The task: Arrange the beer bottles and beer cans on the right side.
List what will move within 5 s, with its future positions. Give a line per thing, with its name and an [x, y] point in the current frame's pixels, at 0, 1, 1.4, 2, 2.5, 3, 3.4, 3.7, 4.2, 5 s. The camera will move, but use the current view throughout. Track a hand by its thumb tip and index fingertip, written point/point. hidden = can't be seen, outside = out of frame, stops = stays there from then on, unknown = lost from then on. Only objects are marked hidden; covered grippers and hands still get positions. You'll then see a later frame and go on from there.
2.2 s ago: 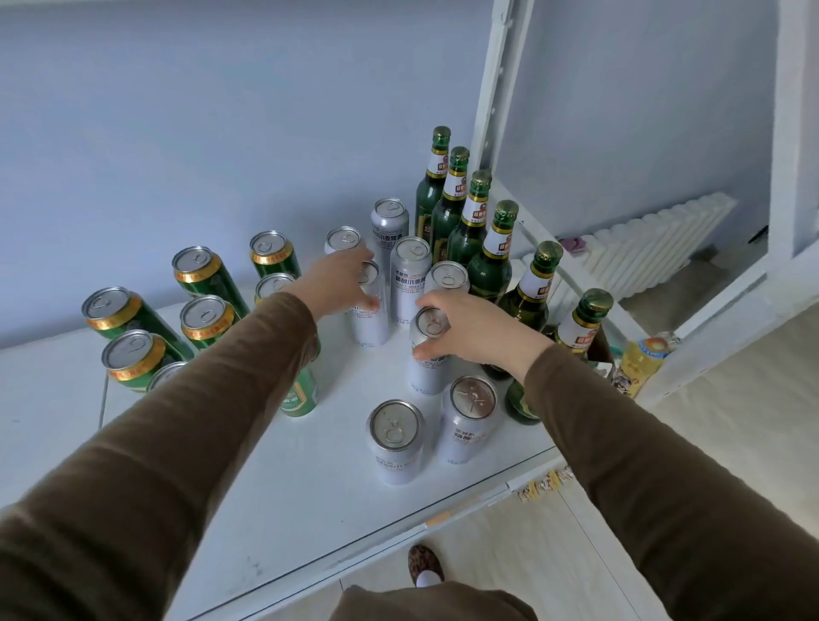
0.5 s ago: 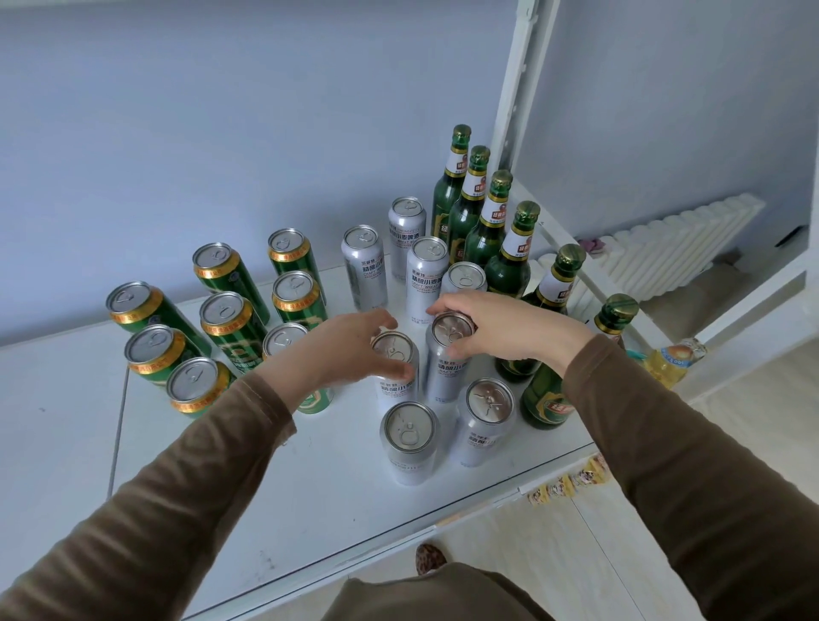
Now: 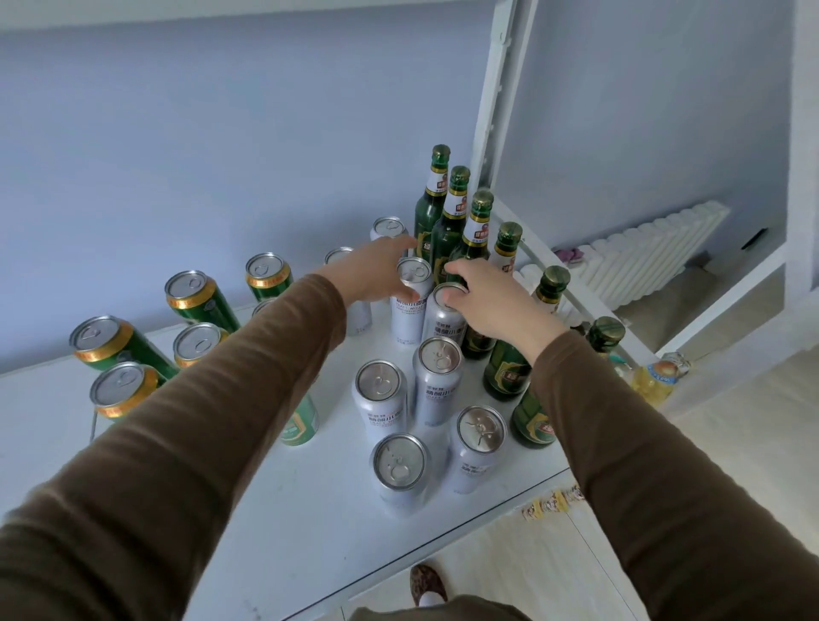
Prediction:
silver beer can: [409, 301] [357, 337] [359, 337] [354, 342] stops
silver beer can: [444, 314] [410, 328] [407, 328] [404, 316] stops
silver beer can: [349, 294] [349, 294] [349, 294] [336, 269] [340, 269] [337, 274] stops
silver beer can: [388, 233] [388, 233] [388, 233] [381, 251] [382, 254] [386, 266] [389, 274] stops
left hand: [416, 299]/[415, 242] [365, 343]/[371, 291] [369, 344]/[366, 289] [346, 278]/[342, 246] [355, 279]/[350, 243] [335, 283]/[353, 257] [332, 285]/[355, 257] [334, 286]/[356, 252] [278, 261]/[287, 202] [153, 458]/[96, 385]
right hand: [444, 286]/[447, 263] [401, 314]/[399, 285] [396, 314]/[394, 283] [391, 244]/[394, 220] [367, 243]/[380, 217] [390, 257]/[377, 234] [396, 273]/[379, 249] [395, 274]/[376, 247] [325, 238]/[316, 202] [219, 423]/[274, 332]

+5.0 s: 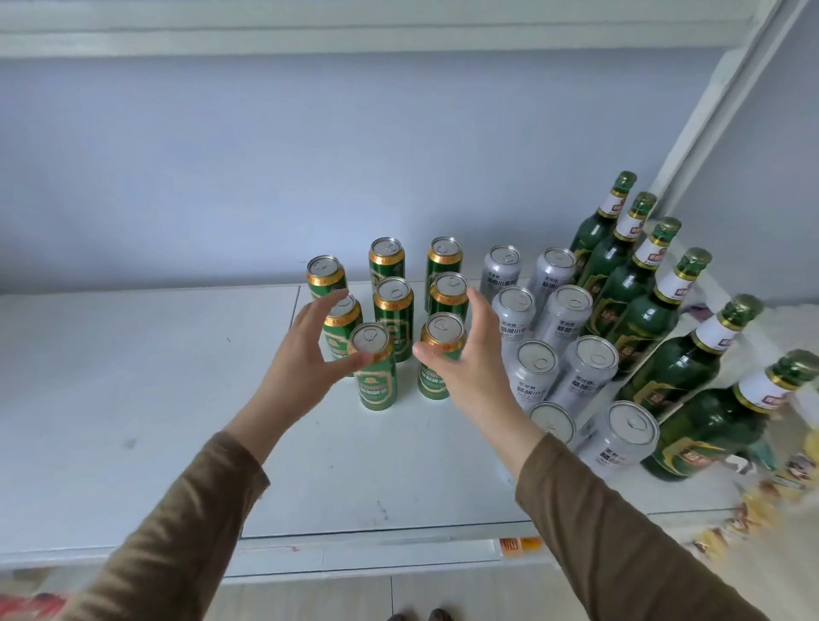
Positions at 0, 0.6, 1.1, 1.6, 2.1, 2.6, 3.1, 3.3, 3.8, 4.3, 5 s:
green and gold beer can: [374, 366] [373, 365] [363, 414] [386, 454] stops
green and gold beer can: [439, 356] [439, 354] [449, 413] [452, 448] stops
green and gold beer can: [394, 319] [394, 319] [394, 319] [394, 319] [394, 319] [394, 319] [394, 319] [396, 318] [391, 330] [386, 377] [385, 380]
green and gold beer can: [448, 298] [448, 298] [448, 298] [448, 298] [448, 298] [448, 298] [448, 298] [447, 314] [447, 324] [457, 373] [444, 379]
left hand: [372, 355]/[348, 293] [392, 375]/[364, 336] [383, 427]/[350, 392] [414, 472]/[367, 433] [408, 479]/[376, 429] [384, 438]/[357, 364] [406, 307]/[398, 253] [408, 312]/[409, 265] [401, 332]/[407, 295] [394, 383]/[402, 340] [394, 385]/[401, 343]
right hand: [417, 346]/[467, 292] [416, 351]/[449, 324] [425, 418]/[456, 379] [436, 467]/[457, 418] [429, 471]/[456, 416] [429, 403]/[457, 340] [441, 294]/[452, 249] [440, 302]/[444, 260] [445, 320]/[442, 288] [455, 374]/[444, 329] [438, 381]/[433, 334]

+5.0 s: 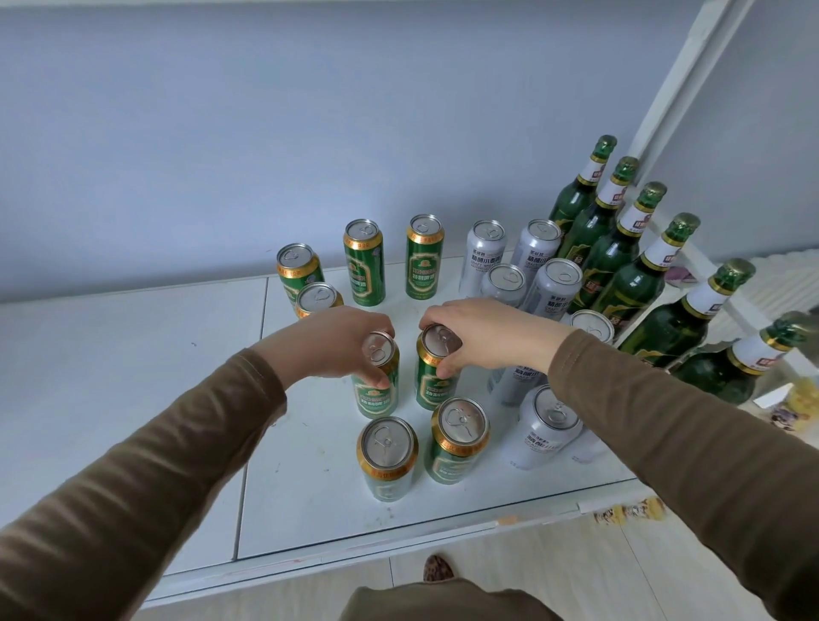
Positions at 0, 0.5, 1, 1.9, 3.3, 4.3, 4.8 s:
green and gold beer can: [365, 261] [365, 261] [366, 261] [368, 297] [372, 316] stops
green and gold beer can: [424, 256] [424, 256] [422, 258] [433, 301] [428, 317] stops
green and gold beer can: [298, 269] [298, 269] [298, 269] [298, 269] [304, 281] [311, 259] [368, 257]
green and gold beer can: [319, 302] [319, 302] [319, 302] [319, 302] [320, 323] [360, 248] [422, 252]
left hand: [389, 381]/[391, 335] [389, 301]/[386, 250] [374, 254]/[375, 203] [390, 283]/[366, 256] [292, 276]/[298, 228] [312, 243]/[298, 219] [380, 240]/[359, 220]
right hand: [435, 373]/[423, 322] [416, 270]/[419, 227] [413, 242]/[415, 203] [428, 294]/[421, 261] [307, 309]/[304, 266] [356, 242]/[345, 214] [420, 249]/[411, 220]

